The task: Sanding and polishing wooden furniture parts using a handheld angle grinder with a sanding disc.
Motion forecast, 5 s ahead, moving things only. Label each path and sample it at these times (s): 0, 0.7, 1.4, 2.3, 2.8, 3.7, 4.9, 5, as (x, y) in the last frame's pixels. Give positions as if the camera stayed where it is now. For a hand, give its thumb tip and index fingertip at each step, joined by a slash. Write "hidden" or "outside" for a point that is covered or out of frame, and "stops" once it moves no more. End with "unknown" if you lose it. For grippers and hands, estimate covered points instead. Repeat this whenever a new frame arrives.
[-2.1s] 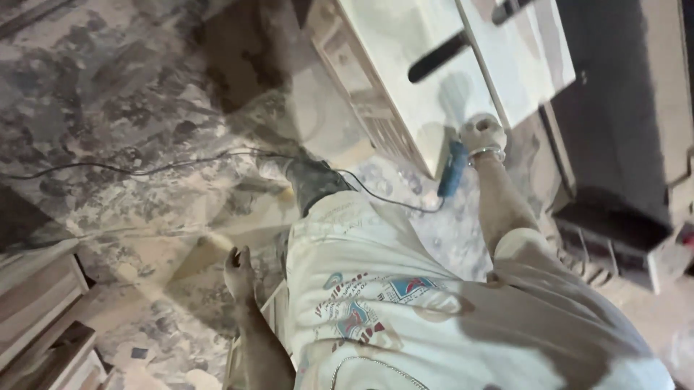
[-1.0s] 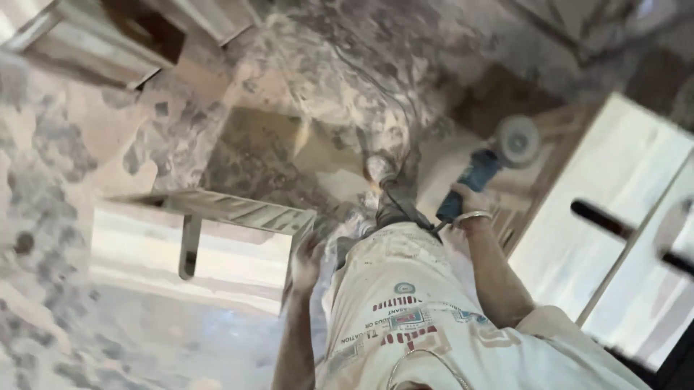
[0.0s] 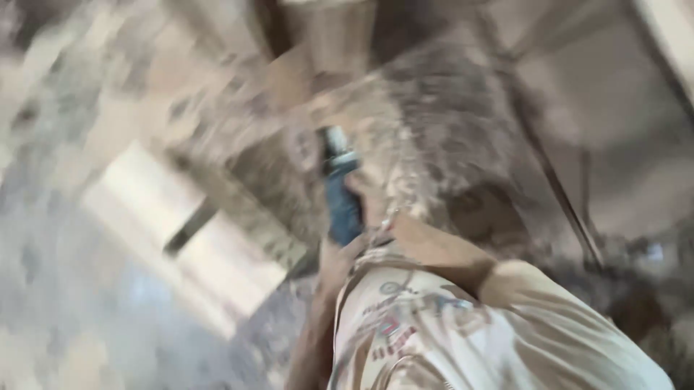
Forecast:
blue corded angle grinder with sanding disc: (340, 182) (277, 162) (196, 165) (264, 145) (254, 160) (181, 160) (171, 156) (165, 149)
left hand: (364, 239)/(357, 230) (229, 211)/(215, 210) (144, 206)/(119, 218) (148, 211)/(122, 221) (151, 204)/(125, 213) (155, 209)/(129, 218) stops
right hand: (340, 177)/(326, 182) (274, 145)/(268, 161) (186, 159)/(190, 154) (260, 131)/(259, 145) (249, 148)/(249, 158) (171, 160)/(173, 149) (163, 156)/(167, 148) (157, 147)/(159, 144)

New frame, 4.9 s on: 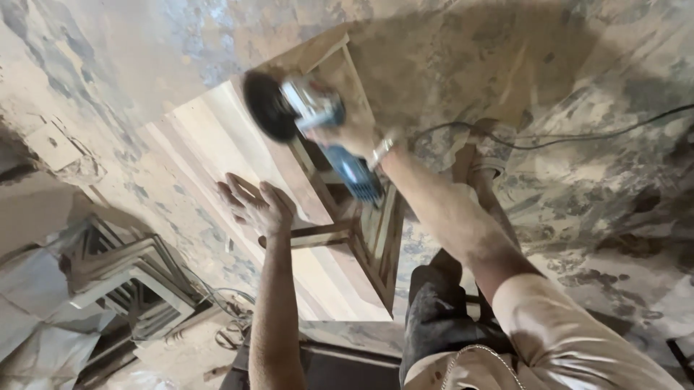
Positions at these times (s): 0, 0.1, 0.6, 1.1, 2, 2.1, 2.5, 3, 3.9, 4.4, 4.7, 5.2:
blue corded angle grinder with sanding disc: (321, 128) (317, 118) (359, 189) (381, 235) (343, 166) (353, 181) (378, 229) (327, 140) (322, 128) (313, 107) (334, 153) (333, 133)
right hand: (312, 139)/(317, 88) (308, 128)/(307, 81) (350, 203)/(346, 157) (372, 249)/(374, 206) (334, 178)/(334, 131) (346, 194)/(345, 146) (372, 245)/(373, 199) (316, 155)/(323, 102) (311, 146)/(313, 94) (303, 127)/(307, 75) (324, 167)/(328, 121) (324, 154)/(329, 105)

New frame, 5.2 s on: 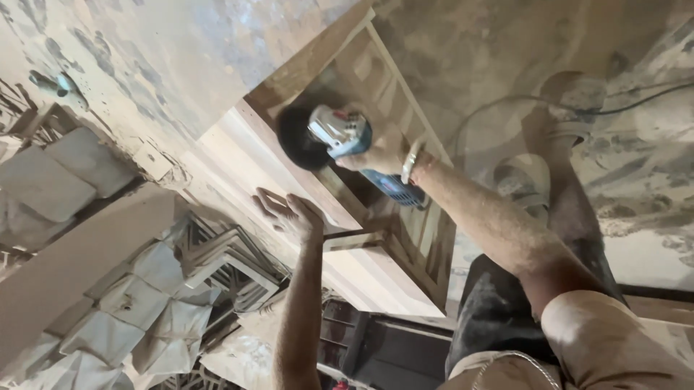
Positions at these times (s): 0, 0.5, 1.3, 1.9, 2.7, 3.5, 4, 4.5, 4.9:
blue corded angle grinder with sanding disc: (349, 145) (322, 122) (392, 211) (359, 171) (387, 211) (330, 110) (338, 110) (331, 108) (339, 142)
right hand: (342, 169)/(342, 117) (314, 143)/(314, 80) (384, 230)/(386, 180) (351, 194)/(351, 140) (382, 227)/(381, 183) (322, 131)/(325, 76) (326, 129)/(329, 77) (317, 126)/(321, 72) (335, 167)/(334, 109)

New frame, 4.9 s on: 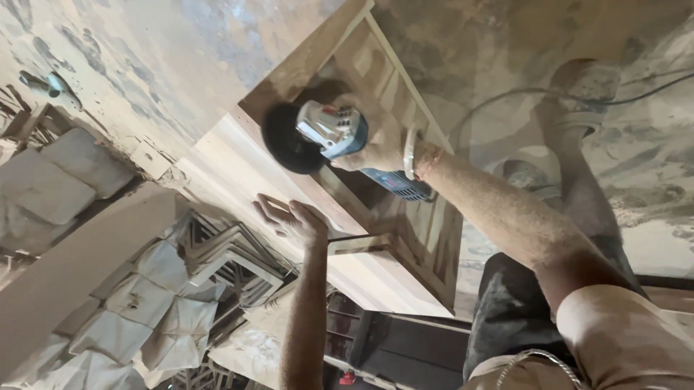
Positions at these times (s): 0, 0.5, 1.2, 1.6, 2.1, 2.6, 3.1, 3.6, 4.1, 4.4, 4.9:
blue corded angle grinder with sanding disc: (343, 143) (373, 177) (400, 211) (398, 212) (375, 185) (439, 243) (426, 222) (419, 225) (403, 213) (326, 135) (347, 158)
right hand: (339, 170)/(337, 107) (368, 198)/(367, 145) (396, 232)/(397, 179) (393, 227)/(394, 172) (369, 210)/(367, 148) (433, 260)/(431, 208) (418, 243)/(417, 194) (414, 242)/(417, 193) (393, 227)/(393, 180) (325, 163)/(324, 101) (339, 183)/(334, 122)

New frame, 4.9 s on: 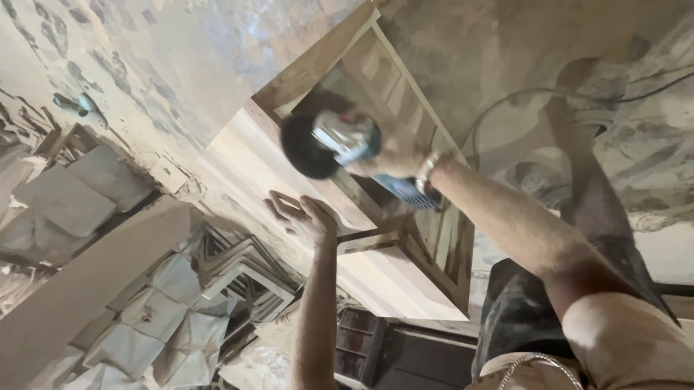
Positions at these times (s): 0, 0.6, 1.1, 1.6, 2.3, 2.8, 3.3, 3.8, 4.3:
blue corded angle grinder with sanding disc: (356, 149) (335, 129) (332, 125) (415, 213) (387, 183) (424, 226) (388, 182) (445, 218) (430, 218)
right hand: (349, 173)/(343, 116) (334, 159)/(330, 101) (329, 153)/(324, 98) (414, 234)/(408, 183) (378, 208)/(371, 149) (417, 243)/(414, 197) (380, 202)/(376, 158) (437, 239)/(431, 193) (422, 234)/(420, 188)

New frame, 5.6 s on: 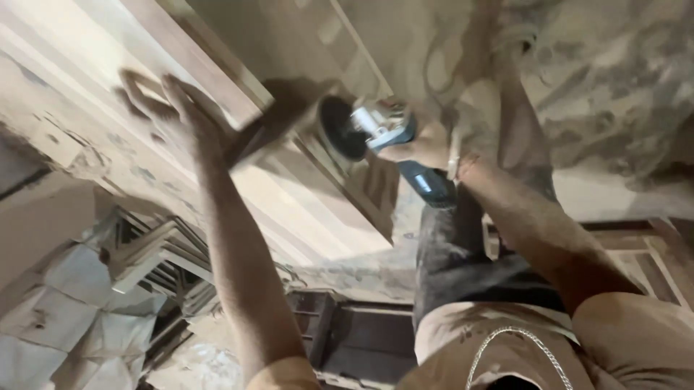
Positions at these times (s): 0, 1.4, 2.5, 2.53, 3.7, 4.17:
blue corded angle grinder with sanding disc: (390, 139) (406, 204) (448, 173) (444, 177) (376, 176) (387, 191)
left hand: (175, 87)/(132, 83) (271, 166)/(240, 152) (319, 209)/(299, 204) (308, 207)/(284, 207) (292, 204)/(267, 210) (292, 205)/(266, 210)
right hand: (384, 159)/(382, 106) (401, 218)/(397, 170) (442, 167)/(437, 117) (438, 170)/(432, 120) (369, 194)/(364, 142) (382, 209)/(376, 161)

